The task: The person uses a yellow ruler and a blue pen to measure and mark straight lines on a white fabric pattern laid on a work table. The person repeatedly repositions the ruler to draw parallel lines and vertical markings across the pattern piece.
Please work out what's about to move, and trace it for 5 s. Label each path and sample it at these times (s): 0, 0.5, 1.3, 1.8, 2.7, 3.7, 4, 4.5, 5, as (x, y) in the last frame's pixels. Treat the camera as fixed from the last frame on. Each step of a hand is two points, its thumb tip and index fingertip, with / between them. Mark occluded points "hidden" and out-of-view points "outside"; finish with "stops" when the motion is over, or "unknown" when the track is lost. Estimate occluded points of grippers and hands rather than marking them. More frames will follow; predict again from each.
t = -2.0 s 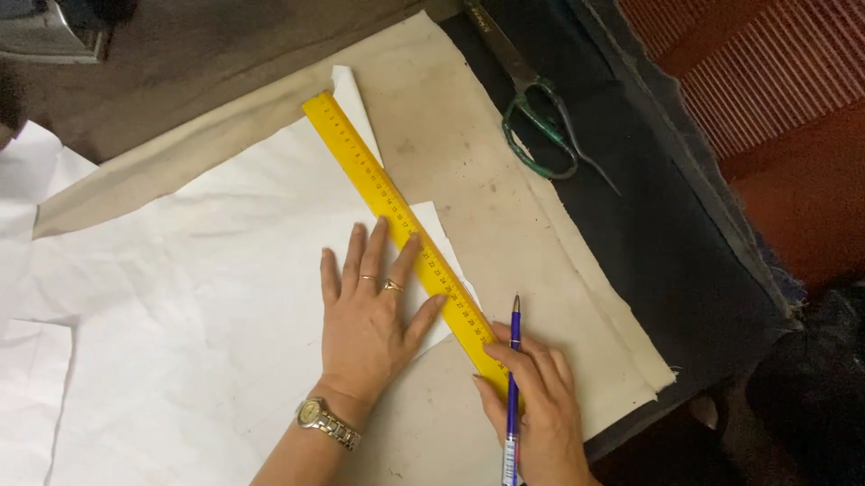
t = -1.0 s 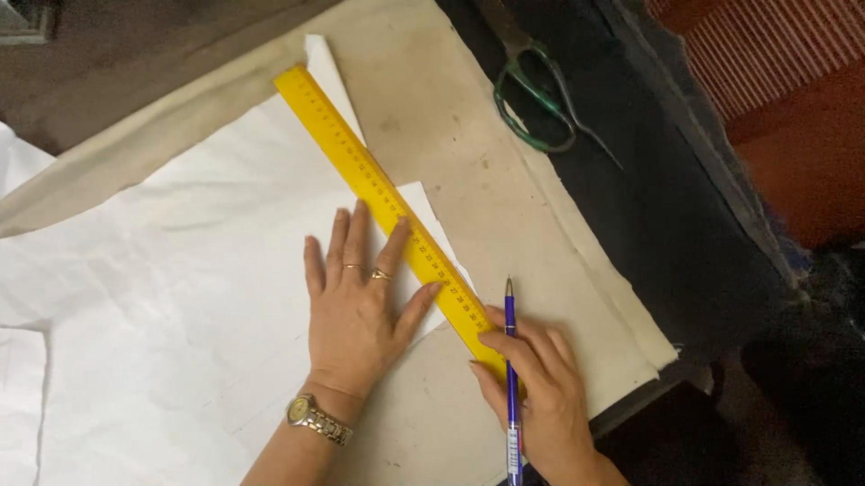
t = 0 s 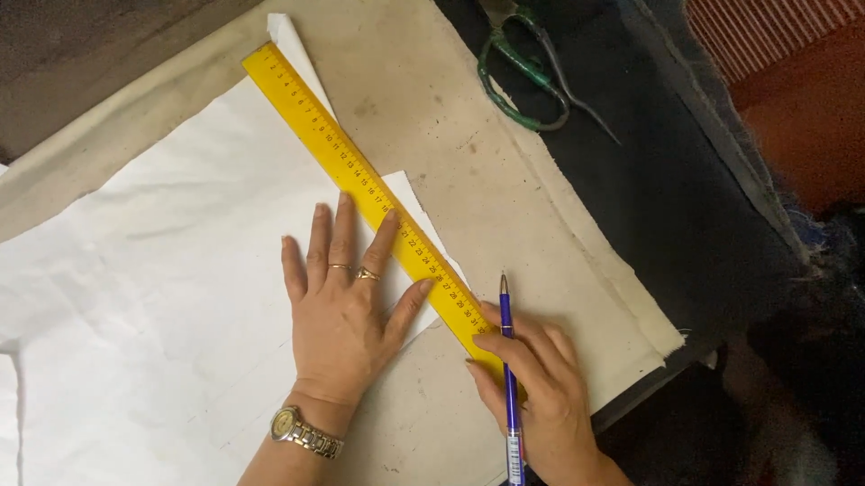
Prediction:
yellow ruler: (428, 271) (432, 273) (430, 267) (430, 267) (431, 268) (366, 332) (390, 365) (418, 314) (417, 265)
blue pen: (511, 383) (513, 384) (558, 302) (533, 269) (615, 370) (614, 163) (560, 84) outside (513, 223)
green-handled scissors: (510, 27) (510, 27) (510, 27) (510, 27) (510, 27) (510, 27) (510, 27) outside outside
left hand: (429, 280)/(393, 210) (430, 281)/(394, 211) (434, 278)/(396, 209) (432, 278)/(395, 210) (437, 282)/(394, 210) (341, 308)/(356, 287) (400, 371)/(356, 324) (433, 322)/(384, 312) (357, 361)/(303, 338)
right hand: (464, 368)/(478, 335) (468, 363)/(481, 338) (485, 277)/(469, 247) (459, 265)/(445, 234) (525, 342)/(502, 326) (566, 157)/(576, 108) (543, 105)/(544, 44) (467, 6)/outside (484, 242)/(470, 225)

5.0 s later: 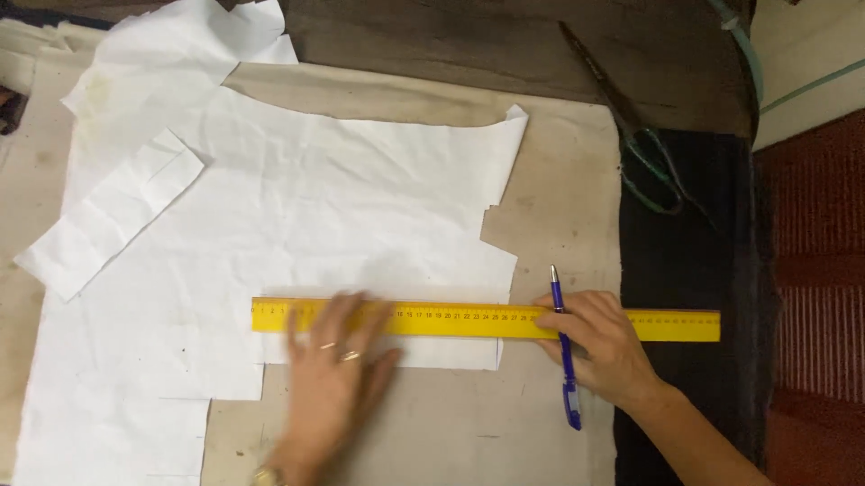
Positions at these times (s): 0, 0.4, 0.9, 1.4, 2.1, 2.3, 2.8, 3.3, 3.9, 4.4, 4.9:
yellow ruler: (484, 320) (494, 322) (502, 321) (509, 317) (512, 316) (511, 316) (508, 316) (510, 318) stops
left hand: (395, 346)/(385, 304) (297, 355)/(278, 307) (301, 352)/(293, 315) (304, 346)/(304, 316) (303, 346)/(302, 315) (302, 346)/(303, 316) (309, 351)/(307, 314) (310, 352)/(305, 314) (312, 349)/(308, 313) (309, 343)/(307, 311) (307, 339)/(307, 312)

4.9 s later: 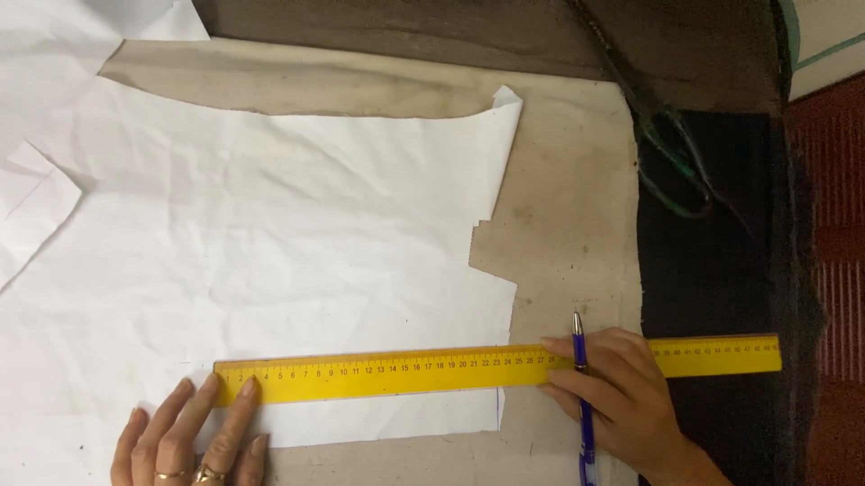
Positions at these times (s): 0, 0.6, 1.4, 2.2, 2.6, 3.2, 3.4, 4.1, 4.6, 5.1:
yellow ruler: (518, 366) (491, 376) (419, 379) (454, 385) (479, 384) (501, 443) (507, 453) stops
blue pen: (584, 404) (525, 328) (118, 323) (309, 322) (607, 424) (611, 469) (607, 481) outside stops
left hand: (249, 424)/(247, 387) (302, 429)/(253, 386) (378, 411)/(274, 370) (362, 418)/(273, 379) (298, 433)/(251, 387) outside/(245, 459) outside/(252, 472) outside/(257, 469) outside/(262, 465) outside/(263, 463)
right hand: (544, 385)/(553, 377) (421, 323)/(393, 315) (106, 409)/(144, 400) (208, 354)/(206, 349) (559, 416)/(546, 365) (564, 440)/(560, 415) (565, 455)/(558, 431) (543, 462)/(561, 452) stops

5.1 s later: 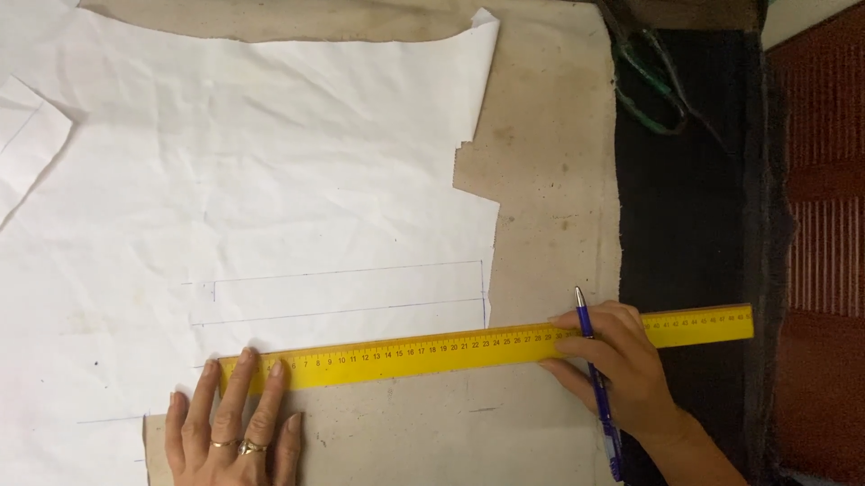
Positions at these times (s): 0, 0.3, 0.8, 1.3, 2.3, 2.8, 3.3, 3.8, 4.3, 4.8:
yellow ruler: (504, 346) (507, 350) (477, 377) (398, 376) (442, 369) (361, 400) (236, 461) (245, 451) stops
blue pen: (597, 383) (612, 384) (295, 311) (168, 300) (521, 290) (437, 310) (268, 293) (269, 298) stops
left hand: (294, 406)/(278, 366) (297, 409)/(279, 368) (306, 409)/(264, 371) (299, 401)/(269, 361) (369, 363)/(368, 337) (365, 440)/(330, 375) (276, 430)/(232, 394) (284, 418)/(251, 381) stops
right hand: (540, 361)/(556, 349) (564, 361)/(569, 340) (199, 362)/(196, 373) (149, 372)/(180, 367) (498, 302)/(482, 291) (404, 310)/(388, 287) (232, 288)/(196, 279) (236, 298)/(201, 283) stops

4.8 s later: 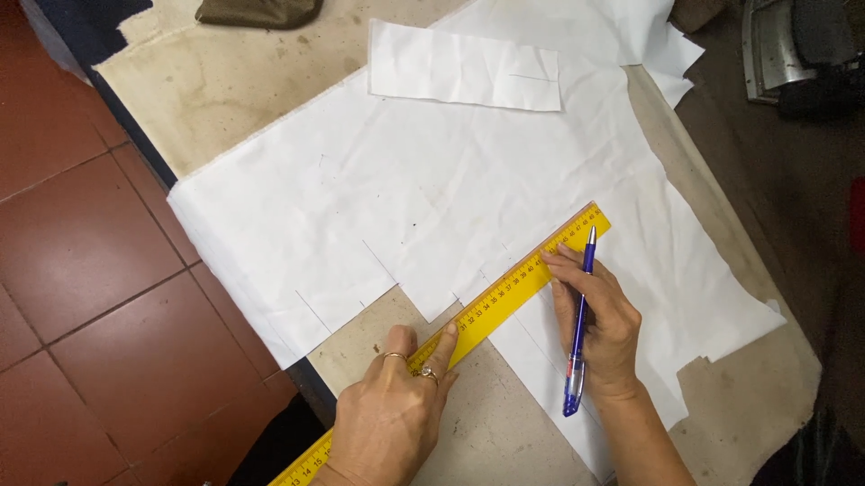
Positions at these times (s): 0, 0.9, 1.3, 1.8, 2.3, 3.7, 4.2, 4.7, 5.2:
yellow ruler: (415, 370) (412, 365) (414, 363) (415, 361) (416, 360) (548, 74) (410, 168) (429, 110) (511, 182)
blue pen: (580, 321) (650, 269) (572, 264) (585, 243) (620, 216) outside outside outside outside
left hand: (449, 377)/(449, 328) (449, 374)/(446, 323) (450, 373)/(450, 323) (450, 371)/(448, 323) (451, 371)/(447, 324) (509, 284)/(490, 216) (402, 152)/(403, 154) (445, 121)/(431, 119) (537, 204)/(519, 190)
right hand: (543, 287)/(554, 264) (570, 261)/(551, 249) (507, 284)/(498, 280) (518, 264)/(508, 264) (550, 236)/(541, 242) (646, 484)/(656, 445) outside/(668, 480) outside/(683, 483) outside/(686, 485)

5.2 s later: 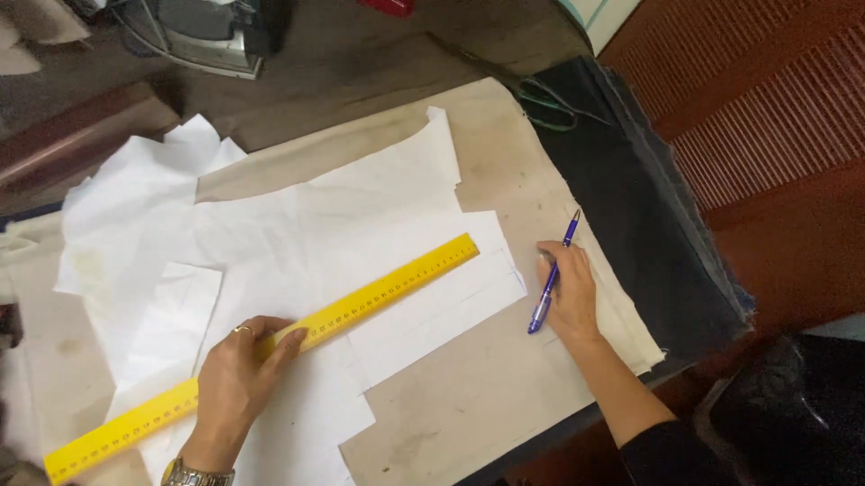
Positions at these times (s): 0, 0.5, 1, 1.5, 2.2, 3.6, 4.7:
yellow ruler: (277, 348) (232, 388) (230, 381) (230, 383) (223, 388) (215, 363) (199, 366)
blue pen: (554, 273) (563, 275) (505, 280) (499, 283) (508, 282) (518, 275) (434, 367)
left hand: (299, 333)/(289, 332) (258, 368)/(247, 377) (239, 367)/(227, 381) (235, 372)/(220, 387) (225, 377)/(207, 393) (212, 349)/(202, 357) (187, 337)/(184, 368)
right hand: (540, 261)/(539, 247) (537, 251)/(516, 240) (456, 275)/(456, 276) (454, 284)/(453, 281) (461, 285)/(456, 288) (474, 272)/(467, 274) (393, 356)/(385, 352)

